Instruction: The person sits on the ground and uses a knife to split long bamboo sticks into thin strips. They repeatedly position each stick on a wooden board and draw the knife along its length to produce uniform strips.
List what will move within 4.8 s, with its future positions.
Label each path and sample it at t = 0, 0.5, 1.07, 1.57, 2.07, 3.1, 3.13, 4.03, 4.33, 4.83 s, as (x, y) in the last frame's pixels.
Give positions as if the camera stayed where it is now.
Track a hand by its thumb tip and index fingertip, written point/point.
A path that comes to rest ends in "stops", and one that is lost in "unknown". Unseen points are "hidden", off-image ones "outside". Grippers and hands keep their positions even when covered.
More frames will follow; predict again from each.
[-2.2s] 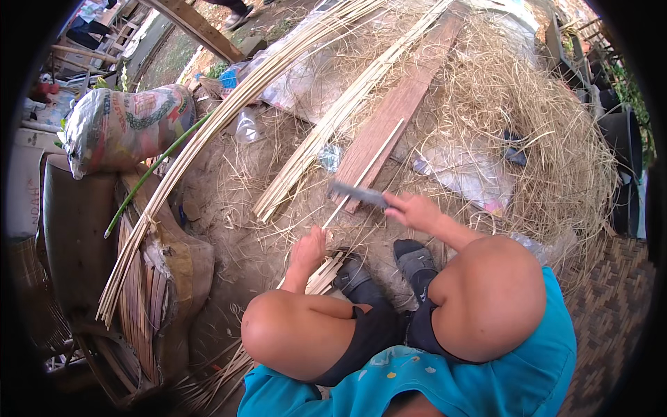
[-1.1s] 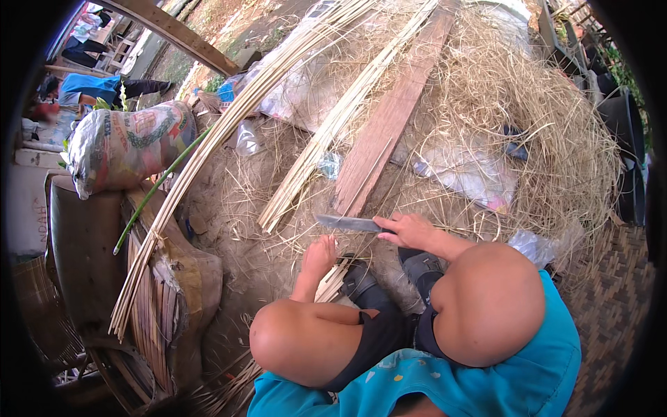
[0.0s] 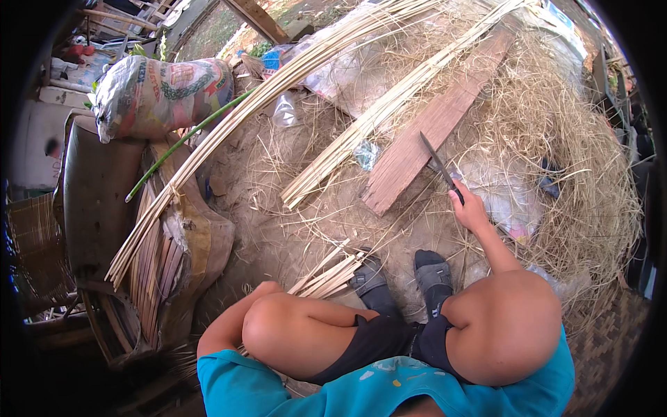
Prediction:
knife with black handle: (442, 169) (443, 167) (442, 168) (402, 206) (407, 229) (423, 147) (409, 166) (354, 276) (382, 201) (437, 181)
thin bamboo strip: hidden (402, 86) (392, 74) (431, 74) (450, 112) (451, 112) (449, 111) (437, 119) (440, 120) (423, 150)
left hand: (282, 313)/(275, 304) (306, 168)/(306, 167) (291, 146)/(284, 138) (363, 139)/(363, 147) (447, 120)/(436, 120) (459, 110)/(452, 114) (456, 110)/(449, 114) (454, 108)/(446, 116) (455, 110)/(445, 117) (403, 147)/(387, 146)
right hand: (452, 192)/(456, 178) (450, 192)/(454, 179) (447, 194)/(452, 180) (421, 235)/(424, 215) (414, 241)/(408, 239) (425, 210)/(420, 213) (421, 222)/(415, 224) (410, 271)/(405, 256) (410, 233)/(408, 228) (439, 209)/(442, 195)

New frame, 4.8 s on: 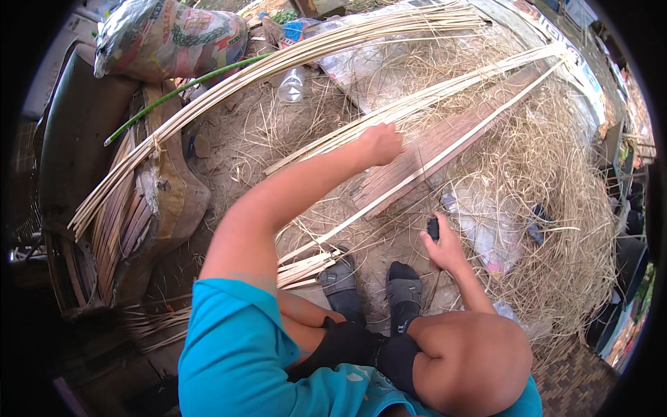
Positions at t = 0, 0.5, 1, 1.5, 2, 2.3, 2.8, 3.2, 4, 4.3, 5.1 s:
knife with black handle: (431, 203) (448, 170) (388, 207) (390, 208) (524, 146) (361, 235) (362, 228) (421, 191) (359, 233) (463, 168) (513, 164)
thin bamboo strip: (425, 169) (439, 163) (440, 156) (434, 161) (424, 165) (421, 171) (420, 174) (430, 168) (435, 161) (436, 157) (423, 168)
left hand: (408, 160)/(391, 154) (343, 222)/(338, 234) (339, 229)/(335, 234) (337, 229)/(328, 241) (299, 246)/(292, 256) (316, 243)/(306, 246) (280, 248)/(278, 266) (309, 240)/(304, 250) (326, 230)/(316, 231) (319, 230)/(312, 239) (317, 238)/(307, 241)
right hand: (426, 231)/(432, 217) (438, 204)/(445, 193) (432, 208)/(439, 197) (422, 222)/(428, 208) (511, 163)/(514, 167) (417, 225)/(424, 211) (428, 213)/(434, 203) (454, 205)/(458, 195) (416, 225)/(422, 210) (462, 198)/(465, 194) (499, 182)/(501, 182)

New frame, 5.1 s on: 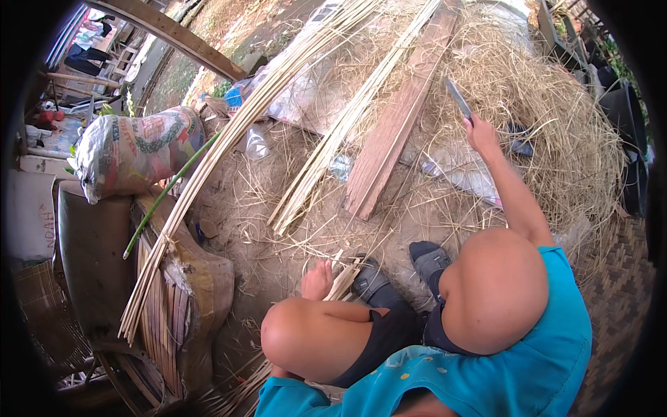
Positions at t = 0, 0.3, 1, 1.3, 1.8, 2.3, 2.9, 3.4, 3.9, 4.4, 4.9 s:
knife with black handle: (461, 103) (364, 227) (365, 221) (422, 134) (388, 182) (384, 176) (429, 123) (462, 101) (389, 166) (452, 107) (406, 142)
thin bamboo strip: (388, 154) (392, 147) (379, 161) (375, 163) (385, 168) (375, 173) (368, 194) (374, 182) (369, 186) (365, 199) (358, 203)
left hand: (332, 260)/(326, 268) (329, 250)/(335, 265) (329, 265)/(327, 271) (327, 271)/(322, 277) (352, 240)/(345, 244) (337, 247)/(335, 261) (321, 282)/(321, 289) (340, 256)/(335, 263) (335, 250)/(338, 263) (313, 282)/(314, 292) (337, 249)/(330, 254)
right hand: (458, 126)/(461, 125) (401, 216)/(397, 201) (416, 172)/(414, 162) (428, 155)/(431, 149) (412, 200)/(411, 186) (419, 175)/(419, 164) (438, 146)/(442, 141) (455, 127)/(460, 127) (411, 182)/(412, 168) (448, 138)/(452, 131) (427, 167)/(428, 157)

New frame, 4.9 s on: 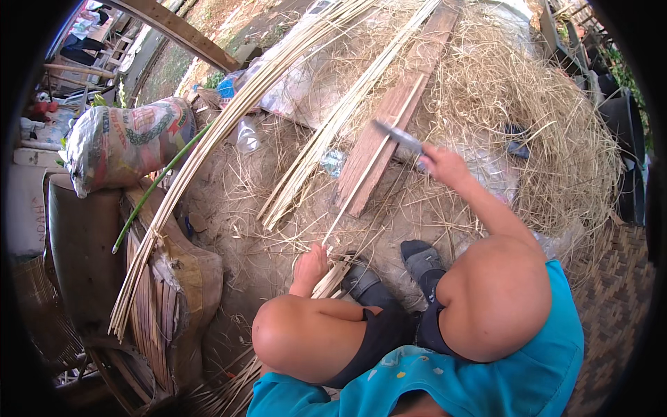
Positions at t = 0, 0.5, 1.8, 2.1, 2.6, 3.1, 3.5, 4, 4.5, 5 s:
knife with black handle: (402, 139) (453, 105) (392, 160) (367, 194) (429, 126) (414, 131) (407, 141) (426, 136) (424, 148) (426, 147)
thin bamboo strip: (351, 198) (349, 210) (351, 207) (345, 211) (344, 228) (335, 233) (331, 243) (321, 284) (322, 295) (301, 297)
left hand: (328, 245)/(321, 249) (305, 270)/(301, 277) (333, 246)/(329, 250) (339, 230)/(331, 237) (326, 263)/(319, 268) (312, 276)/(310, 285) (309, 268)/(311, 283) (295, 300)/(293, 306) (350, 258)/(343, 261) (333, 267)/(328, 275)
right hand: (423, 165)/(424, 154) (456, 128)/(459, 125) (414, 180)/(415, 170) (392, 218)/(389, 202) (438, 143)/(441, 138) (426, 157)/(427, 149) (419, 168)/(420, 154) (438, 154)/(441, 147) (434, 170)/(436, 162) (435, 170)/(437, 158)

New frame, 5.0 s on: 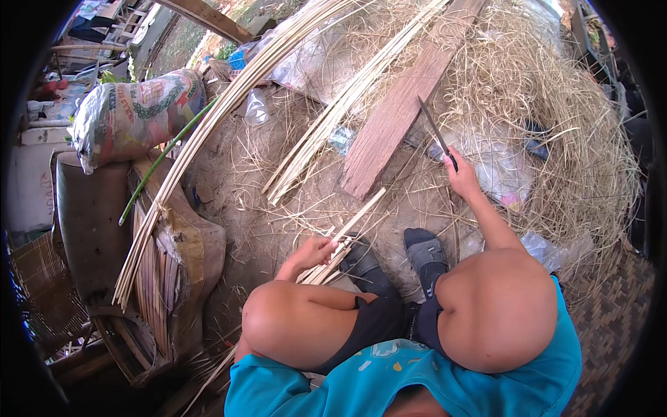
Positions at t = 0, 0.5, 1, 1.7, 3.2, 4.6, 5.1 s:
knife with black handle: (438, 133) (440, 138) (439, 143) (332, 218) (334, 253) (341, 238) (434, 117)
thin bamboo strip: hidden hidden (370, 75) (405, 86) (404, 99) (418, 98) (414, 107)
left hand: (334, 249)/(328, 257) (280, 166)/(277, 163) (324, 118)/(322, 115) (402, 89)/(404, 97) (411, 90)/(411, 100) (423, 96)/(415, 104) (356, 203)/(361, 216)
right hand: (446, 158)/(449, 146) (449, 163)/(452, 151) (447, 169)/(450, 156) (391, 237)/(384, 222) (381, 247)/(374, 241) (380, 256)/(374, 248) (456, 149)/(455, 127)

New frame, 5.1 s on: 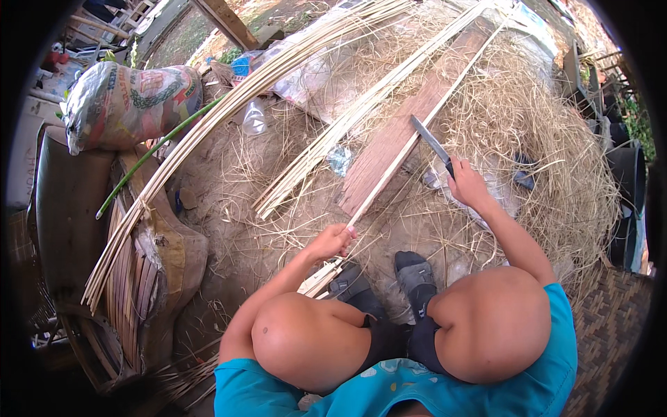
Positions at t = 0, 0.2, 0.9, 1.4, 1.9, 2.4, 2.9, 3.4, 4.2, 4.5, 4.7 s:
knife with black handle: (435, 146) (427, 142) (481, 126) (442, 135) (442, 135) (353, 227) (452, 140) (458, 132) (397, 167) (476, 119) (351, 234)
thin bamboo strip: (419, 133) (410, 130) (410, 143) (406, 135) (407, 136) (404, 141) (405, 152) (406, 150) (389, 152) (383, 167) (384, 163)
left hand: (352, 222)/(354, 236) (347, 218)/(350, 232) (328, 232)/(321, 240) (326, 237)/(321, 247) (320, 251)/(315, 261) (306, 254)/(305, 264) (297, 258)/(294, 267) (299, 265)/(294, 268) (305, 252)/(301, 263) (288, 277)/(284, 288) (325, 247)/(314, 252)
right hand: (452, 178)/(454, 157) (440, 172)/(445, 158) (472, 146)/(474, 145) (450, 157)/(454, 152) (449, 156)/(450, 152) (402, 208)/(403, 195) (454, 164)/(457, 156) (454, 160)/(456, 156) (415, 190)/(416, 178) (474, 144)/(477, 143) (387, 232)/(386, 214)

